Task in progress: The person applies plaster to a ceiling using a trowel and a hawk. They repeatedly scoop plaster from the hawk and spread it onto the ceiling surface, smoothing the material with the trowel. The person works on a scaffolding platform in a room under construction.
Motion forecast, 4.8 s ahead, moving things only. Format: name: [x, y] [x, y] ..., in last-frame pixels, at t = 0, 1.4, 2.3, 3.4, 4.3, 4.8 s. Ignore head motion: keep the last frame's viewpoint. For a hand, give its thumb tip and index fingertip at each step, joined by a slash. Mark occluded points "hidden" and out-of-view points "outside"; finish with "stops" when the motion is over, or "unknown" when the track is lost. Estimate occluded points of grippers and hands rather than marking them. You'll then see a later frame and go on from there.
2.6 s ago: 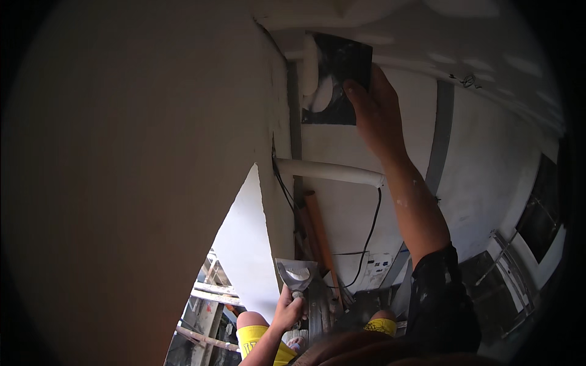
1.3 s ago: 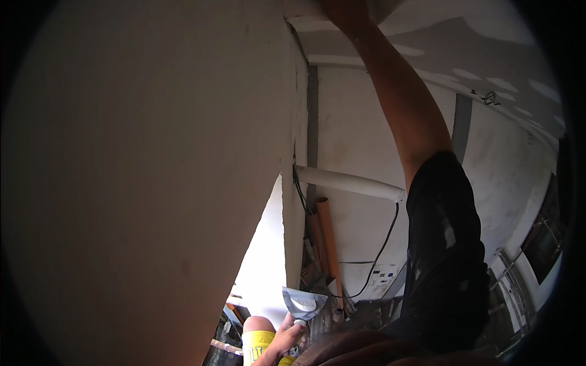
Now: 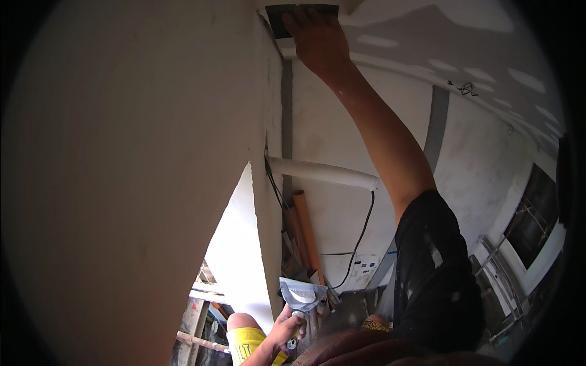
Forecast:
dark rectangular plastering blade: [298, 18] [343, 271] [306, 289] hidden hidden hidden
wide steel putty knife with yellow handle: [301, 300] [299, 282] [281, 261] [285, 303] [281, 304] [288, 303]
left hand: [302, 320]/[303, 300] [286, 309]/[298, 279] [295, 282]/[288, 261] [287, 319]/[287, 304] [282, 322]/[284, 309] [288, 321]/[291, 307]
right hand: [301, 27]/[295, 11] [351, 284]/[347, 273] [324, 292]/[316, 276] outside outside outside

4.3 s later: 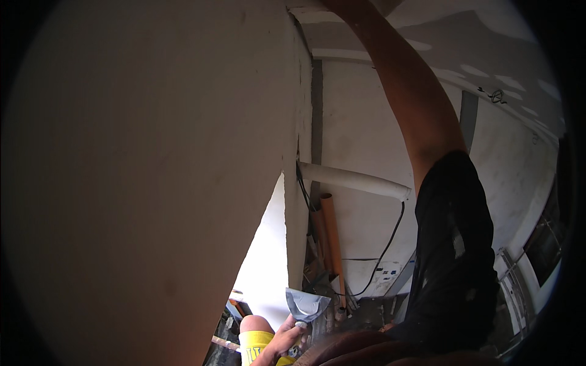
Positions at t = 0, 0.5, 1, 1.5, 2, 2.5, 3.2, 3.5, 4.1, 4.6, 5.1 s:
dark rectangular plastering blade: hidden hidden [314, 17] [314, 20] hidden hidden [309, 23] [318, 44] [366, 243] [356, 277] [372, 261]
wide steel putty knife with yellow handle: [306, 310] [313, 309] [315, 309] [314, 312] [313, 311] [311, 314] [314, 314] [316, 311] [327, 301] [332, 298] [329, 295]
left hand: [305, 328]/[308, 315] [311, 327]/[315, 313] [313, 328]/[318, 312] [311, 329]/[315, 314] [311, 328]/[315, 313] [308, 330]/[311, 320] [310, 332]/[314, 318] [312, 330]/[318, 314] [310, 323]/[328, 295] [310, 321]/[330, 288] [313, 322]/[326, 289]
right hand: outside outside [318, 9]/outside [321, 26]/[304, 8] outside outside [320, 23]/[305, 5] [332, 54]/[318, 37] [373, 261]/[374, 246] [359, 284]/[348, 274] [372, 279]/[372, 262]

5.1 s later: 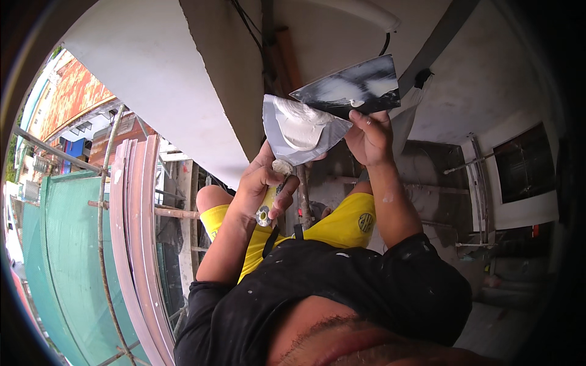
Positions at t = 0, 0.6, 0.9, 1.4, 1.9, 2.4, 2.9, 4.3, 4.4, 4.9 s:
dark rectangular plastering blade: [355, 89] [358, 94] [340, 137] [341, 146] [363, 147] [340, 165] [348, 142] [371, 113] [366, 117] [363, 117]
wide steel putty knife with yellow handle: [296, 137] [285, 131] [281, 121] [314, 145] [301, 134] [300, 128] [297, 125] [326, 156] [326, 158] [325, 167]
left hand: [277, 181]/[290, 128] [278, 175]/[277, 122] [289, 157]/[282, 122] [291, 167]/[315, 141] [276, 162]/[291, 126] [275, 150]/[288, 115] [279, 146]/[272, 109] [307, 180]/[318, 173] [306, 182]/[320, 176] [294, 187]/[315, 179]
right hand: [356, 115]/[355, 89] [360, 121]/[362, 102] [365, 144]/[355, 134] [359, 148]/[344, 133] [383, 151]/[370, 132] [357, 164]/[351, 165] [366, 160]/[354, 136] [391, 124]/[380, 117] [386, 128]/[375, 121] [378, 130]/[370, 119]

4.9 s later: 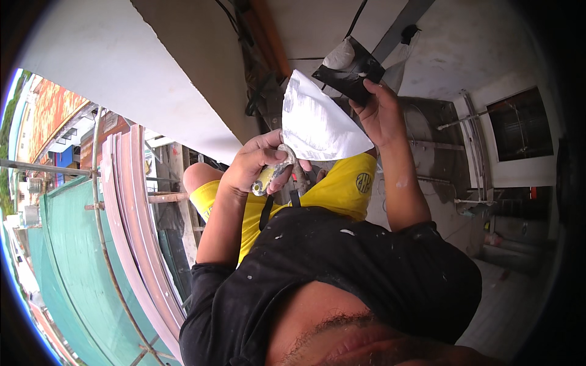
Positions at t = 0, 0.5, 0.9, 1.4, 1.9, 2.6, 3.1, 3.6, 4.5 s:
dark rectangular plastering blade: [349, 71] [350, 83] [338, 86] [322, 105] [318, 101] [379, 73] [359, 99] [372, 75] [312, 97]
wide steel putty knife with yellow handle: [311, 129] [304, 110] [299, 111] [263, 84] [287, 96] [274, 97] [294, 134] [295, 114] [266, 82]
left hand: [280, 154]/[302, 143] [280, 141]/[300, 129] [276, 141]/[294, 127] [281, 116]/[277, 100] [272, 128]/[283, 99] [270, 131]/[278, 118] [259, 165]/[287, 153] [278, 155]/[289, 133] [288, 134]/[240, 96]
right hand: [367, 84]/[357, 73] [351, 107]/[345, 89] [360, 97]/[339, 82] [352, 111]/[339, 101] [340, 107]/[327, 92] [392, 93]/[390, 74] [383, 106]/[364, 99] [386, 93]/[378, 78] [324, 116]/[315, 106]

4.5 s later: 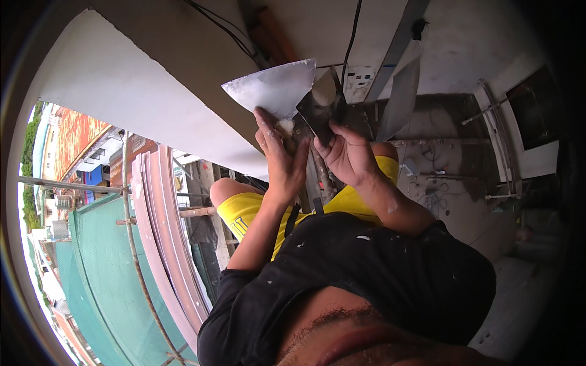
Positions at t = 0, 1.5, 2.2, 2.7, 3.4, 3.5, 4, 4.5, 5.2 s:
dark rectangular plastering blade: [322, 104] [366, 63] [386, 54] [378, 81] [375, 88] [378, 86] [329, 108] [327, 43] hidden
wide steel putty knife with yellow handle: [277, 95] [273, 99] [280, 103] [271, 96] [266, 83] [264, 82] [245, 76] [269, 80] [273, 129]
left hand: [304, 142]/[254, 111] [275, 138]/[274, 100] [291, 140]/[286, 109] [288, 129]/[279, 99] [291, 114]/[274, 85] [288, 112]/[271, 84] [283, 98]/[253, 76] [269, 112]/[256, 72] [286, 155]/[277, 128]
right hand: [337, 122]/[327, 113] [373, 79]/[375, 65] [403, 68]/[400, 52] [398, 91]/[392, 76] [400, 103]/[390, 82] [403, 103]/[391, 81] [365, 118]/[342, 96] [360, 47]/[340, 31] unknown

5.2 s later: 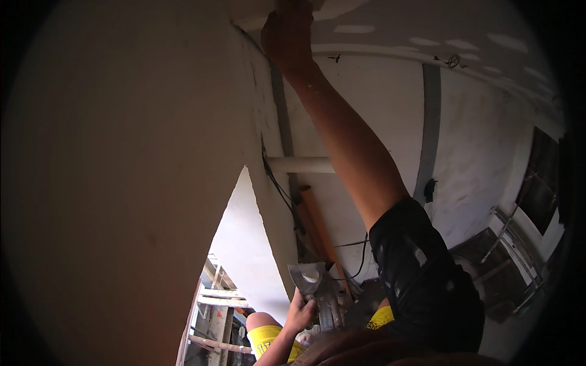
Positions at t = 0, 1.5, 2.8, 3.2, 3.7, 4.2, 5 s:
dark rectangular plastering blade: [302, 5] [312, 9] [369, 182] [353, 235] [338, 241] [353, 140] [310, 23]
wide steel putty knife with yellow handle: [308, 283] [303, 289] [323, 266] [327, 256] [297, 233] [297, 237] [293, 264]
left hand: [314, 302]/[310, 283] [310, 306]/[307, 292] [311, 290]/[325, 264] [317, 281]/[327, 255] [309, 251]/[299, 233] [304, 261]/[300, 235] [300, 284]/[299, 267]
right hand: [278, 9]/outside outside [372, 201]/[371, 182] [361, 243]/[347, 233] [354, 247]/[344, 240] [362, 148]/[360, 139] [285, 9]/outside

